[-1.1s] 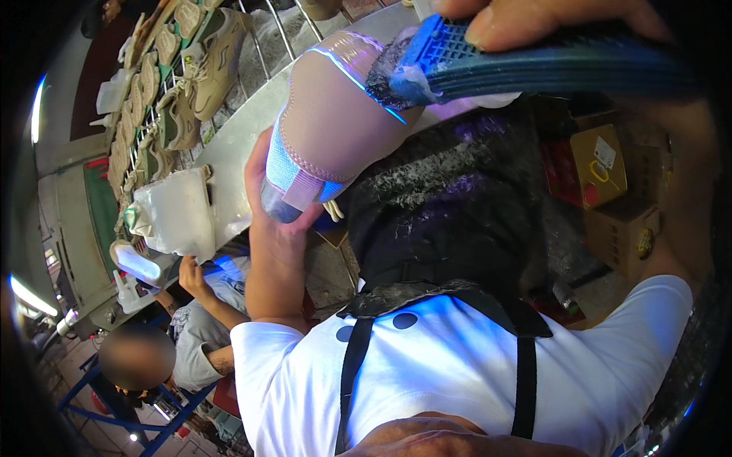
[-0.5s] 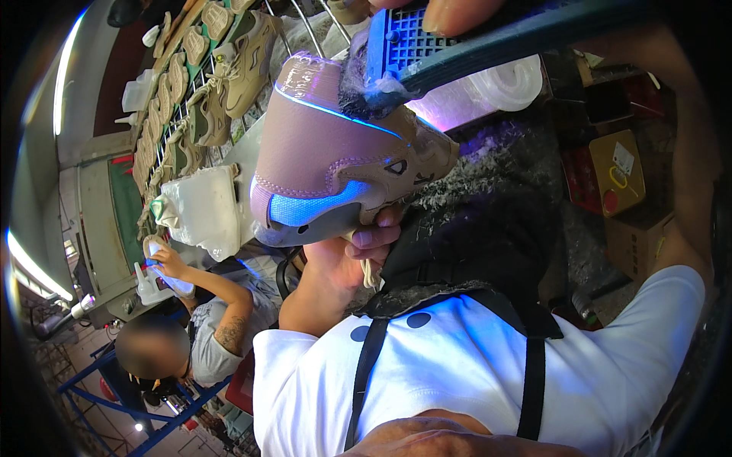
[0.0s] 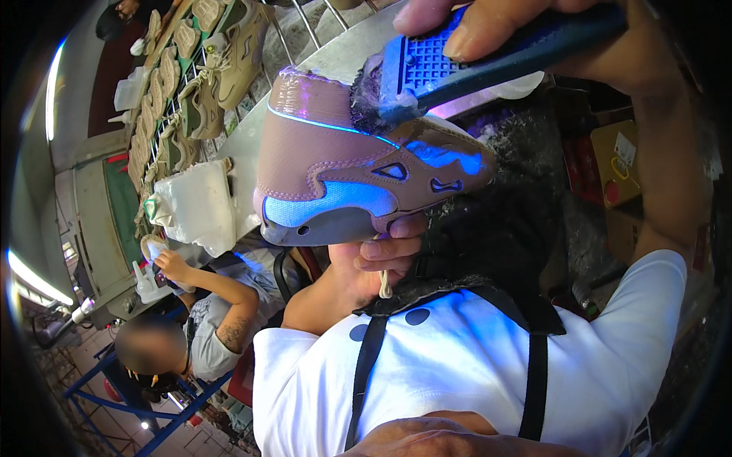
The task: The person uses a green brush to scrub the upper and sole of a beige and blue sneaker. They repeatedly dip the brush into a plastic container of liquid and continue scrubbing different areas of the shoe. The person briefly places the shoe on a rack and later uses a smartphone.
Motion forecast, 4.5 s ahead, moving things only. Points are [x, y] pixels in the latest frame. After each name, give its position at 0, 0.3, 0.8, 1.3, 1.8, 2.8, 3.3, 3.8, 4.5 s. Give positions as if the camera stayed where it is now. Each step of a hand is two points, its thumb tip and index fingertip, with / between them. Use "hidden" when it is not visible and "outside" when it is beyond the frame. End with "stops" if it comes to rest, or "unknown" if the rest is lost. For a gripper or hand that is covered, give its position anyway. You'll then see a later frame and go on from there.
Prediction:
beige and blue sneaker: [360, 162] [349, 166] [165, 79] [243, 27] outside outside outside outside outside
dark green brush: [486, 63] [478, 89] [573, 59] [554, 66] [566, 92] [553, 75] [554, 73] [552, 54] [506, 37]
left hand: [364, 189]/[416, 193] [368, 187]/[416, 195] [279, 108]/[267, 70] [247, 32]/[249, 2] outside outside outside outside [362, 52]/[335, 25]
right hand: [536, 73]/[515, 35] [539, 99]/[515, 83] [608, 103]/[597, 60] [571, 106]/[577, 68] [576, 131]/[582, 99] [571, 112]/[577, 73] [571, 117]/[595, 81] [554, 84]/[563, 50] [537, 39]/[542, 17]

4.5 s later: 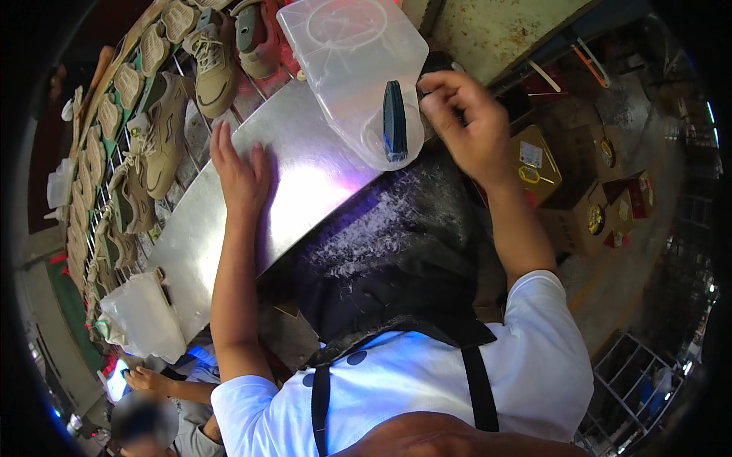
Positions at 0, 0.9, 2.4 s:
right hand: [424, 106]/[428, 79] [453, 79]/[447, 59] [459, 114]/[471, 76]

